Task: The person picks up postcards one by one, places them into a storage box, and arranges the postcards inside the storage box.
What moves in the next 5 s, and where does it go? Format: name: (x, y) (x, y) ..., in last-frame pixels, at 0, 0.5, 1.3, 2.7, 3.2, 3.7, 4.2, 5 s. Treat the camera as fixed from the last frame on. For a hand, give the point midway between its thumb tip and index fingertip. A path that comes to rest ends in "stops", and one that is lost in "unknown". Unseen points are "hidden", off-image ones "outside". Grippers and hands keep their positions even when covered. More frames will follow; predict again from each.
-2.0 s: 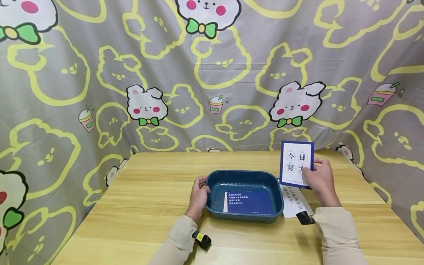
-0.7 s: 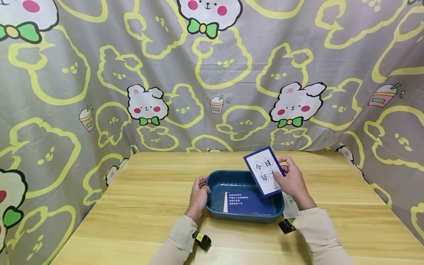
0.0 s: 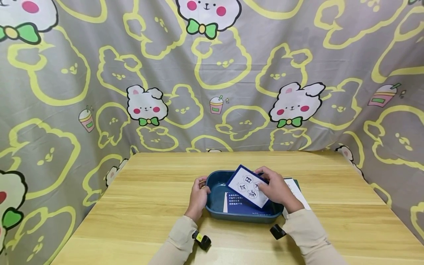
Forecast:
white postcard with blue border: (250, 186) (248, 200) (246, 204) stops
white postcard with gray text: (297, 195) (297, 195) (297, 195) hidden (294, 164) (291, 160) (276, 164) (253, 183)
right hand: (258, 180) (251, 190) (251, 195) unknown

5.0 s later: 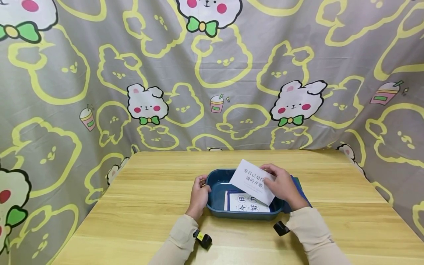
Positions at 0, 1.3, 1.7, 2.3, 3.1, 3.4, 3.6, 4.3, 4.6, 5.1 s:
white postcard with gray text: (254, 182) (248, 202) stops
blue postcard with large white characters: (298, 191) (298, 191) (292, 194) (295, 181) (299, 165) (298, 163) (294, 162) (283, 163) (270, 168) (256, 180)
right hand: (263, 175) (277, 171) (297, 196) unknown

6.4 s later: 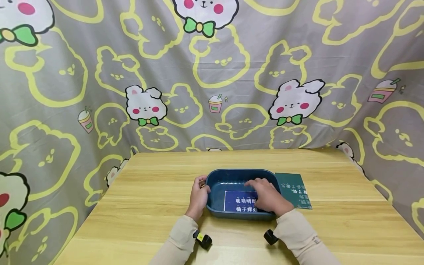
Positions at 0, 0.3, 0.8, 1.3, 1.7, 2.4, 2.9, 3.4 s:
green postcard with white text: (293, 191) (293, 191) (292, 189) (292, 184) (297, 166) (293, 155) (277, 160) (259, 175)
right hand: (251, 194) (272, 172) (297, 194) (303, 190) (311, 172) (305, 160) (290, 163) (272, 171)

